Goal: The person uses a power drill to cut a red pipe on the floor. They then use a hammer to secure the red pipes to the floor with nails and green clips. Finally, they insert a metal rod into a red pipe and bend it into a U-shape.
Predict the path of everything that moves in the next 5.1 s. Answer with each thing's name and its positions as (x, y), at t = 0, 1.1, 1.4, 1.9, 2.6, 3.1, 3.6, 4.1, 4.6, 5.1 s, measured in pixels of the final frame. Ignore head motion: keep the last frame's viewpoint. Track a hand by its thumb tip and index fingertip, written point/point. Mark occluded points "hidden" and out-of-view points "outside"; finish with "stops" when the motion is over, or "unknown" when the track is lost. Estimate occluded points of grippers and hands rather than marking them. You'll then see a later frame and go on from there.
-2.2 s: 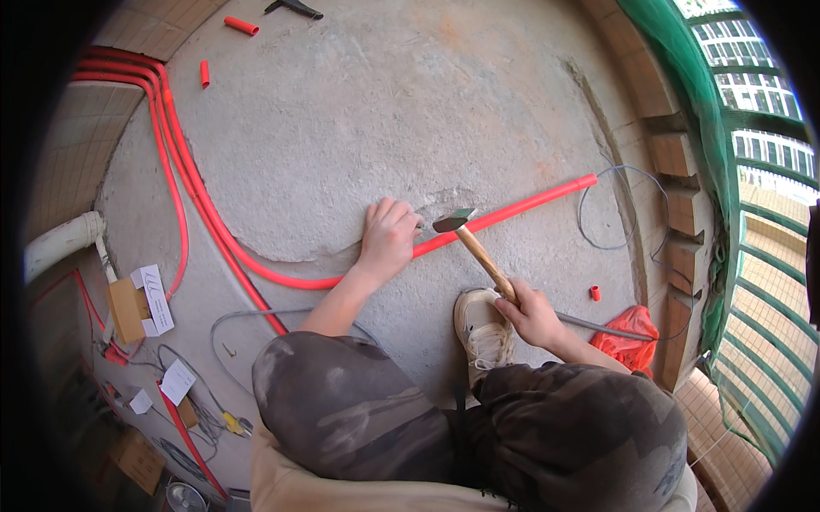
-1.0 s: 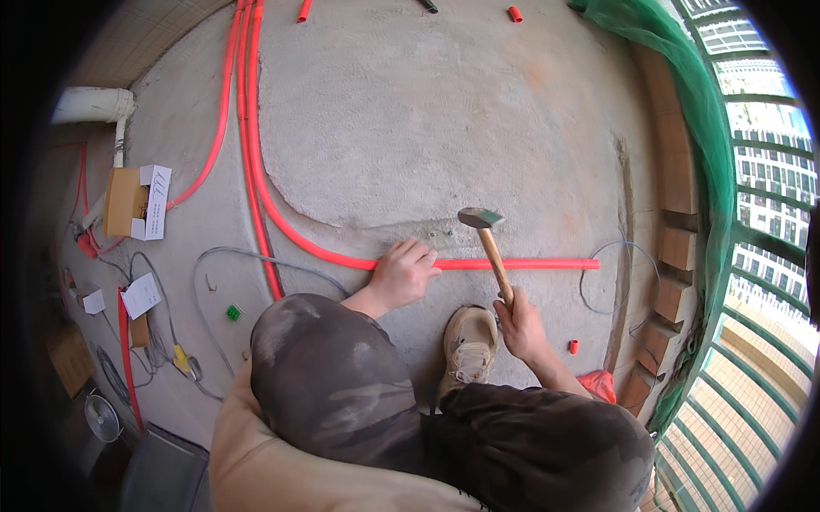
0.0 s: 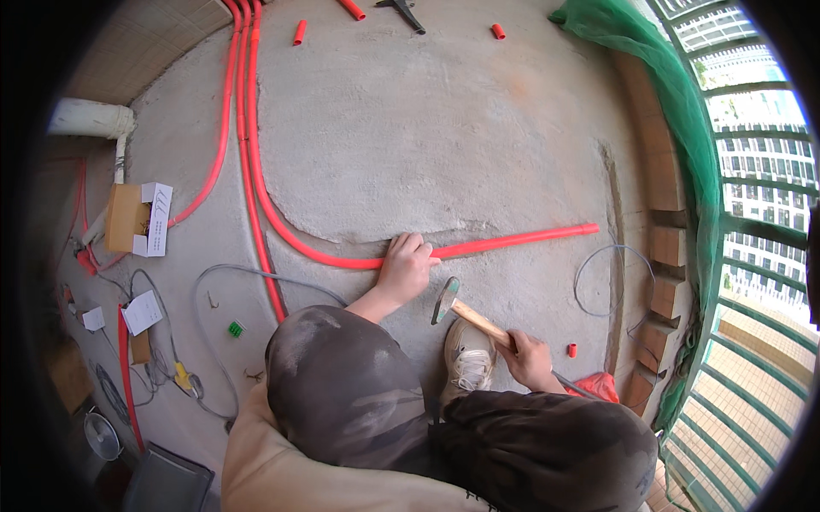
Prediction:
wooden-handled hammer: (479, 321) (501, 284) (504, 282) (516, 309) stops
long bent red pipe: (359, 264) (404, 254) (404, 254) (362, 262) (372, 266) (348, 268) (334, 266) (328, 264) (340, 265) (349, 263)
brass hook nail: (213, 301) (219, 287) (220, 256) (232, 221) (233, 186) (238, 120) (248, 116) (251, 119) (251, 112) (235, 164)
left hand: (435, 261)/(430, 250) (225, 292)/(221, 293) (231, 255)/(230, 254) (240, 226)/(243, 215) (247, 186)/(245, 183) (249, 119)/(248, 115) (256, 117)/(259, 116) (258, 120)/(260, 118) (258, 114)/(259, 106) (233, 168)/(238, 166)
right hand: (502, 346)/(510, 339) (493, 294)/(487, 280) (482, 299)/(488, 288) (414, 283)/(394, 261) (397, 272)/(376, 250) (315, 232)/(307, 192) (278, 178)/(278, 135) (269, 181)/(272, 135) (274, 178)/(272, 131) (526, 348)/(522, 329)

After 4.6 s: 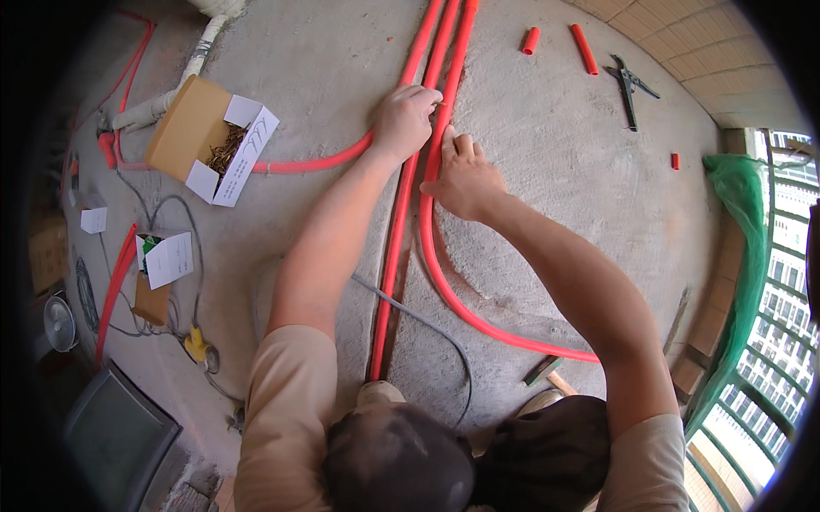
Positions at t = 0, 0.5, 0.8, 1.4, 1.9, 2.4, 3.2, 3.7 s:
wooden-handled hammer: (561, 383) (564, 381) (564, 368) (583, 348) (483, 274) (490, 269) (491, 289) (487, 280)
cardboard box with green clips: (159, 266) (159, 266) (159, 266) (159, 266) (159, 266) (173, 259) (193, 277) (186, 284)
brass hook nail: (439, 102) (410, 165) (365, 197) (332, 133) (310, 213) stops
left hand: (432, 103)/(438, 95) (387, 157)/(392, 158) (358, 189)/(359, 186) (336, 126)/(334, 120) (320, 215)/(312, 215) (170, 267)/(178, 266) (194, 283)/(197, 288) (226, 296)/(227, 296)
right hand: (428, 192)/(443, 134) (566, 418)/(570, 403) (568, 396)/(576, 385) (570, 399)/(578, 401) (467, 321)/(472, 317) (469, 310)/(475, 305) (476, 332)/(481, 326) (473, 326)/(476, 319)

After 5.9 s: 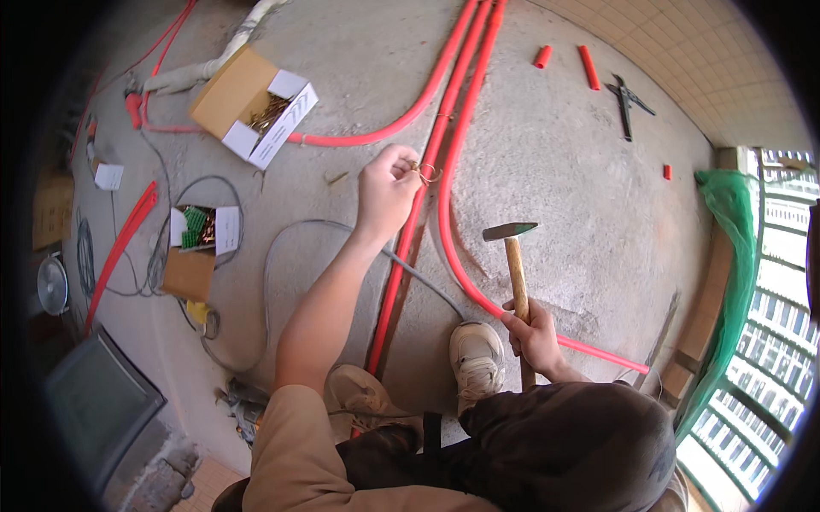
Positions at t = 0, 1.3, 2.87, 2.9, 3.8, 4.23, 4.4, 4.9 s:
wooden-handled hammer: (519, 291) (534, 225) (493, 197) (493, 197) (519, 146) (508, 146) (500, 139) (512, 134)
brass hook nail: (420, 169) (490, 175) (462, 111) (462, 111) (459, 112) (455, 126) (455, 116) (455, 116)
brass hook nail: (430, 174) (535, 193) stops
left hand: (414, 173)/(416, 160) (492, 176)/(493, 172) (450, 110)/(463, 104) (451, 110)/(464, 105) (460, 115)/(457, 86) (465, 139)/(460, 138) stops
right hand: (505, 316)/(507, 311) (529, 242)/(534, 238) (488, 219)/(502, 221) (487, 218)/(502, 220) (508, 167)/(517, 167) (499, 168)/(510, 167) (498, 160)/(508, 159) (505, 159)/(518, 156)

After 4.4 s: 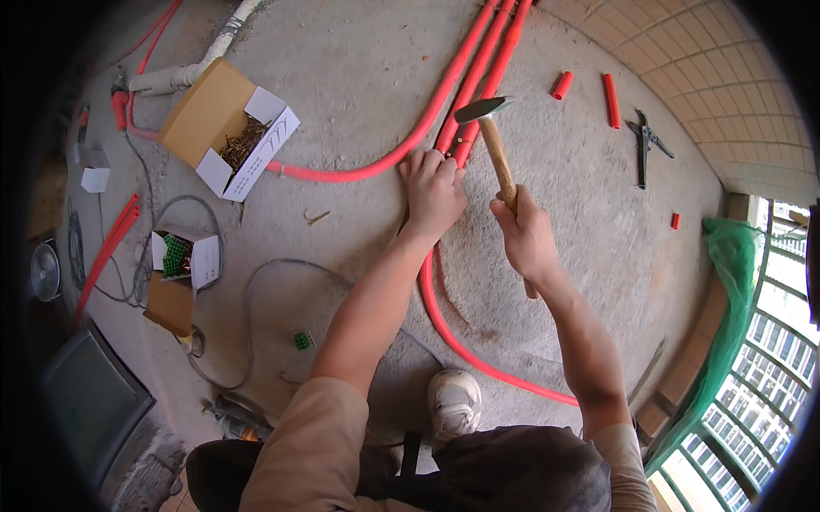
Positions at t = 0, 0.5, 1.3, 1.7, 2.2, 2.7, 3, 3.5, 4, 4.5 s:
wooden-handled hammer: (505, 182) (520, 178) (500, 171) (571, 213) (592, 329) (569, 307) (568, 307) (565, 317) (559, 324) (555, 332)
brass hook nail: (316, 216) (316, 216) (316, 216) (316, 216) (316, 216) (316, 216) (322, 206) (331, 212) (411, 238) (424, 232)
brass hook nail: (535, 243) (535, 243) (535, 243) (535, 243) (521, 243) (506, 243) (526, 258) stops
left hand: (463, 174)/(458, 175) (462, 174)/(458, 175) (458, 194)/(458, 169) (359, 217)/(360, 205) (531, 248)/(533, 237) (483, 249)/(491, 248) (307, 205)/(291, 200) (323, 209)/(318, 201) (398, 226)/(393, 226) (415, 233)/(425, 222)
right hand: (499, 208)/(512, 205) (508, 207)/(523, 204) (505, 205)/(520, 203) (555, 235)/(560, 241) (599, 312)/(595, 321) (576, 288)/(576, 307) (564, 295)/(564, 302) (562, 305)/(562, 309) (569, 303)/(563, 307) (557, 316)/(556, 320)

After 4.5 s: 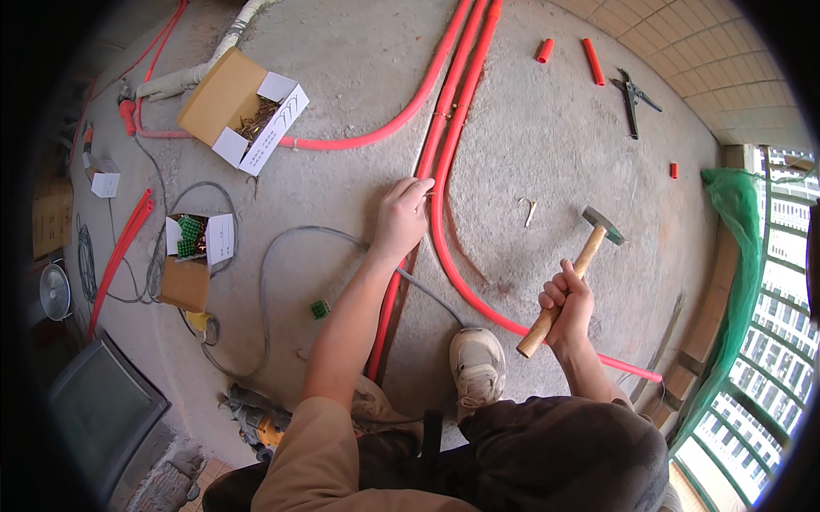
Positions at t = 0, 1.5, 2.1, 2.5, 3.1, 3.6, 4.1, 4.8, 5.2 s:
wooden-handled hammer: (569, 279) (492, 231) (462, 230) (473, 223) (480, 217) (564, 153) (567, 171) stops
brass hook nail: (529, 211) (529, 211) (529, 211) (529, 211) (529, 211) (529, 211) (529, 211) (366, 260) (255, 297)
brass hook nail: (255, 187) (255, 187) (255, 187) (255, 187) (255, 187) (259, 182) (320, 239) (227, 324) (220, 328)
left hand: (421, 196)/(430, 182) (428, 201)/(424, 173) (456, 229)/(442, 229) (453, 231)/(443, 234) (429, 221)/(421, 228) (258, 188)/(257, 195) (333, 241)/(330, 241) (266, 315)/(257, 314) (257, 320)/(252, 303)
right hand: (569, 262)/(568, 267) (489, 267)/(496, 249) (482, 264)/(489, 253) (488, 254)/(499, 247) (496, 247)/(503, 234) (571, 176)/(581, 157) (624, 224)/(617, 225) (499, 195)/(504, 194) (263, 309)/(251, 283)

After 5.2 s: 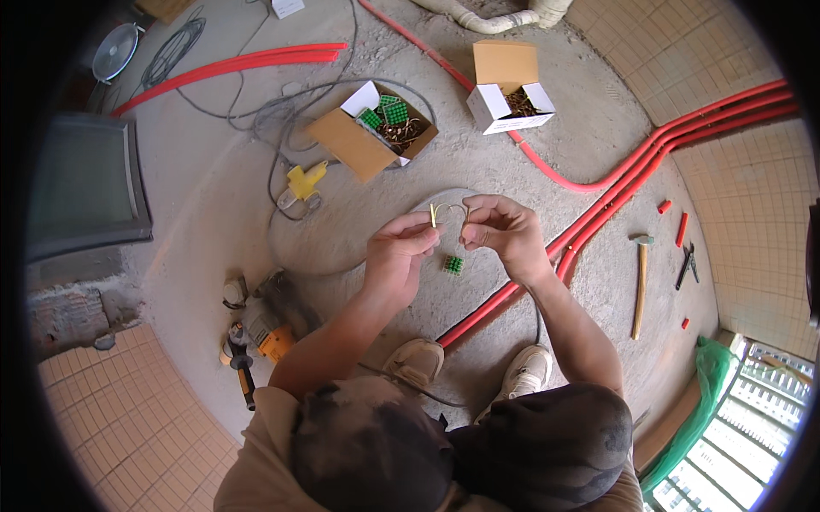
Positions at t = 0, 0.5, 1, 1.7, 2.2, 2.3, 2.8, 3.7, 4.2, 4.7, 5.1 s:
brass hook nail: (463, 218) (476, 253) (527, 116) (453, 240) (438, 253) (440, 256) (431, 253) (479, 259) (503, 239) (454, 164) (454, 164)
brass hook nail: (436, 214) (407, 231) (406, 248) (430, 238) (433, 249) (436, 252) (435, 247) (482, 255) (508, 235) (458, 164) (458, 164)
brass hook nail: (398, 300) (398, 300) (398, 300) (398, 300) (398, 300) (398, 300) (398, 300) (404, 302) (416, 306) (423, 309) (429, 293)
left hand: (430, 234)/(432, 218) (404, 245)/(402, 230) (402, 264)/(404, 250) (423, 255)/(426, 243) (424, 267)/(429, 260) (425, 270)/(430, 259) (386, 278)/(388, 265) (394, 299)/(396, 289) (406, 310)/(409, 305) (421, 314)/(422, 308) (417, 301)/(423, 296)
right hand: (468, 231)/(466, 205) (483, 234)/(482, 236) (529, 122)/(525, 124) (459, 237)/(454, 228) (449, 252)/(441, 251) (447, 257)/(439, 254) (439, 246)/(437, 242) (489, 251)/(485, 247) (511, 236)/(506, 232) (496, 188)/(498, 183) (502, 381)/(500, 374)

